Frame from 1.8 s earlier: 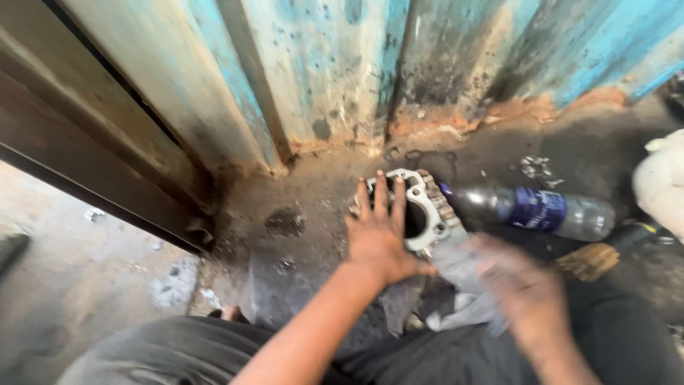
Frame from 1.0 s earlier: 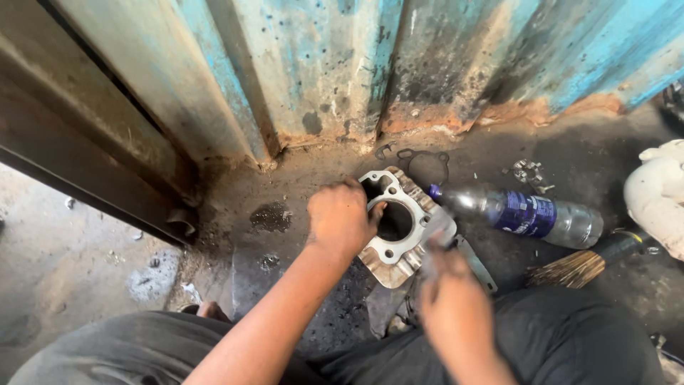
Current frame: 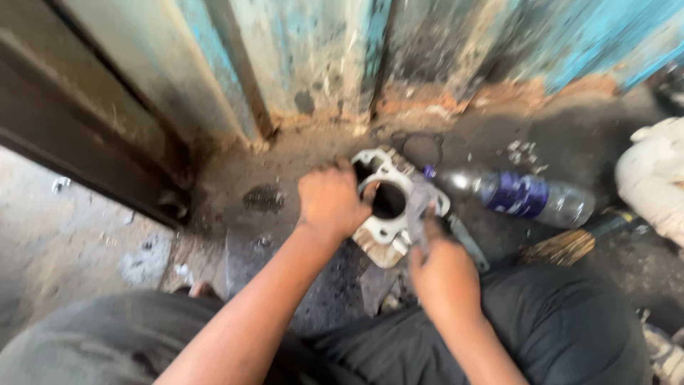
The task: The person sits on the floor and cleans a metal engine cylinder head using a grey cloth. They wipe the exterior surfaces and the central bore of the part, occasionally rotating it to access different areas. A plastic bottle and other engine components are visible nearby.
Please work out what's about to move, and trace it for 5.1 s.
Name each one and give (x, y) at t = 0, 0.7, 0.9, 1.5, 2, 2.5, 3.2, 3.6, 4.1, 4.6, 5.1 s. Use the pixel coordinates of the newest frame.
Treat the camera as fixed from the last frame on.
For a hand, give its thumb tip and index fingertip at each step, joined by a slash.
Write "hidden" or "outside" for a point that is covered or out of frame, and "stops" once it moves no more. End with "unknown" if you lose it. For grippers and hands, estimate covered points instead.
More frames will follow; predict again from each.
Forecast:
finned metal engine cylinder: (391, 206) (395, 209) (394, 211) (390, 207) (391, 209) (382, 192) (382, 192) (382, 192) (382, 192) (382, 192) (380, 203)
grey cloth: (419, 212) (397, 286) (475, 251) (456, 255) (420, 285) (462, 247) (466, 273) (460, 327) (394, 291) (532, 271) (434, 226)
left hand: (375, 189)/(339, 171) (379, 194)/(341, 176) (377, 195)/(339, 181) (370, 205)/(342, 204) (375, 202)/(337, 197) (462, 222)/(454, 223) (441, 178)/(442, 166) (494, 314)/(550, 298) (444, 194)/(466, 197) (490, 323)/(490, 317) (406, 252)/(403, 225)
right hand: (417, 246)/(428, 209) (406, 306)/(391, 276) (497, 234)/(495, 199) (479, 232)/(475, 220) (440, 288)/(430, 253) (500, 242)/(471, 223) (527, 284)/(460, 251) (519, 285)/(460, 254) (514, 266)/(468, 237) (539, 250)/(527, 226) (441, 242)/(438, 228)

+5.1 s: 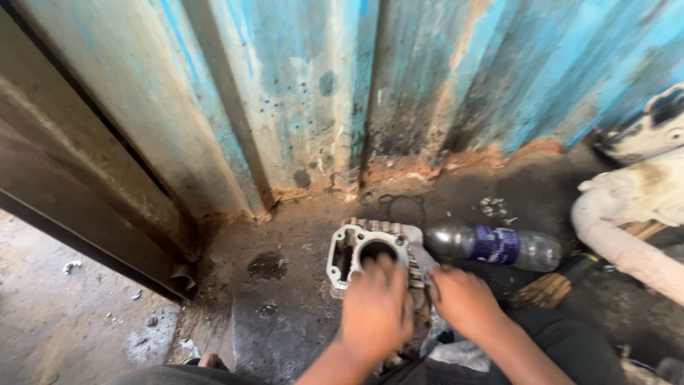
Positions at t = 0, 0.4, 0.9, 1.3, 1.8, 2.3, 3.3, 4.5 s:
grey cloth: (425, 273) (426, 261) (422, 293) (422, 298) (424, 287) (431, 279) (439, 286) (440, 285)
left hand: (403, 299)/(397, 274) (383, 268)/(365, 232) (376, 275)/(362, 224) (376, 276)/(356, 223) (380, 274)/(359, 223) (381, 277)/(361, 229) stops
right hand: (433, 287)/(430, 273) (428, 278)/(427, 266) (429, 316)/(429, 310) (426, 325)/(428, 313) (423, 309)/(429, 305) (428, 302)/(435, 295) (441, 282)/(448, 283) (443, 288)/(451, 286)

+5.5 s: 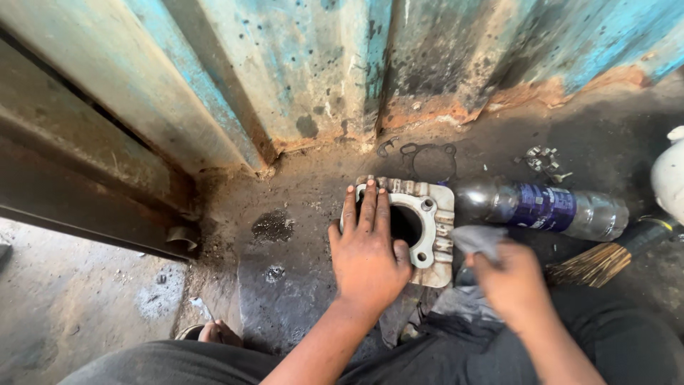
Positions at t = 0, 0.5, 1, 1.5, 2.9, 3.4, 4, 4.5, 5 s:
grey cloth: (476, 251) (471, 251) (463, 249) (462, 243) (473, 249) (467, 246) (466, 235) (456, 234) (461, 251)
left hand: (393, 247)/(375, 191) (395, 244)/(376, 188) (397, 247)/(378, 191) (393, 247)/(376, 189) (393, 244)/(376, 189) (392, 243)/(375, 188) (380, 232)/(353, 170) (381, 231)/(348, 157) (372, 239)/(341, 154)
right hand: (475, 258)/(463, 239) (470, 259)/(466, 240) (463, 261)/(464, 254) (460, 254)/(451, 246) (480, 271)/(479, 263) (480, 264)/(480, 258) (473, 253)/(472, 250) (466, 271)/(464, 255) (473, 273)/(469, 252)

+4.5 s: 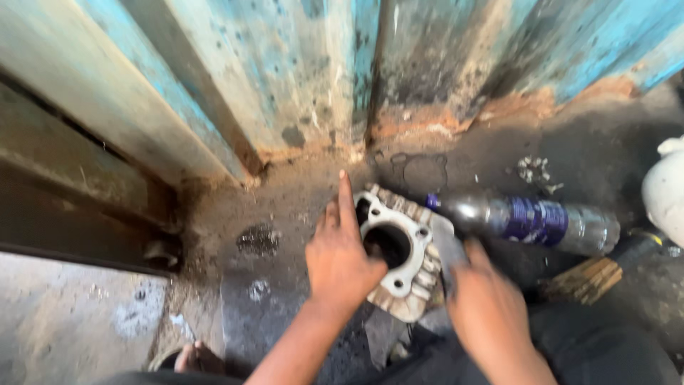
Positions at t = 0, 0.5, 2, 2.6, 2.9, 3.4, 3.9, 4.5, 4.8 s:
finned metal engine cylinder: (395, 251) (386, 259) (359, 218) (356, 221) (354, 228) (361, 218) (362, 216) (359, 217) (364, 213)
grey cloth: (449, 251) (454, 267) (449, 250) (378, 264) (413, 226) (362, 293) (367, 271) (398, 238) (384, 267)
left hand: (370, 250)/(335, 173) (361, 258)/(328, 170) (335, 217)/(328, 248) (332, 217)/(306, 241) (333, 221)/(305, 241) (334, 214)/(310, 237) (334, 210)/(319, 239) (330, 207)/(334, 250) (337, 209)/(332, 241)
right hand: (459, 291)/(457, 273) (466, 291)/(461, 269) (449, 283)/(459, 287) (384, 295)/(389, 281) (417, 256)/(420, 273) (370, 320)/(376, 306) (382, 304)/(384, 274) (394, 270)/(404, 274) (395, 300)/(397, 289)

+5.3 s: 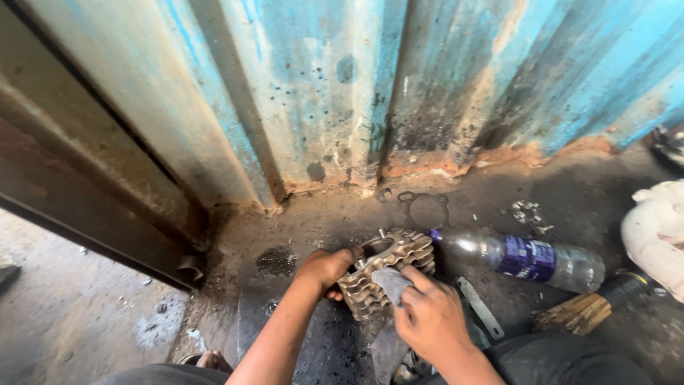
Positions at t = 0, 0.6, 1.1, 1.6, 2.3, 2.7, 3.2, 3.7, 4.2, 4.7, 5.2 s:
finned metal engine cylinder: (385, 267) (405, 266) (385, 260) (388, 263) (388, 259) (377, 276) (379, 259) (392, 247) (383, 256) (403, 260) (398, 257)
grey cloth: (391, 283) (449, 257) (422, 259) (447, 246) (434, 254) (403, 230) (413, 224) (426, 230) (399, 239) (429, 259) (434, 260)
left hand: (359, 246)/(352, 281) (399, 271)/(375, 257) (381, 229)/(372, 229) (370, 228)/(367, 230) (369, 228)/(367, 235) (375, 230)/(376, 232) (359, 225)/(375, 231) (368, 229)/(375, 229) (365, 224)/(381, 225) (385, 243)/(382, 241) (373, 225)/(370, 223)
right hand: (401, 308)/(408, 305) (444, 272)/(449, 273) (414, 294)/(424, 283) (432, 272)/(441, 266) (422, 262)/(435, 239) (393, 242)/(410, 213) (409, 221)/(418, 218) (436, 199)/(436, 209) (383, 280)/(394, 244) (412, 281)/(437, 260) (422, 279)/(424, 271)

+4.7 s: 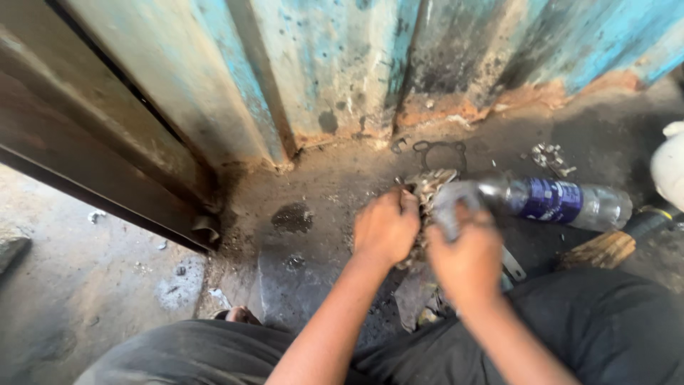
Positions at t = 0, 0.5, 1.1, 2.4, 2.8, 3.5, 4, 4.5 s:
finned metal engine cylinder: (424, 209) (418, 207) (415, 201) stops
grey cloth: (451, 206) (456, 208) (444, 235) (438, 243) (417, 261) (364, 298) (406, 256) (449, 223)
left hand: (406, 192)/(400, 192) (392, 175)/(387, 174) (385, 172)/(380, 172) (388, 171)/(385, 173) (391, 168)/(386, 170) (390, 168)/(387, 173) (389, 172)/(389, 180) (384, 164)/(382, 178)
right hand: (434, 230)/(459, 207) (444, 228)/(445, 219) (445, 246)/(455, 226) (443, 255)/(443, 232) (416, 268)/(423, 237) (379, 320)/(382, 292) (400, 282)/(413, 254) (448, 245)/(451, 210)

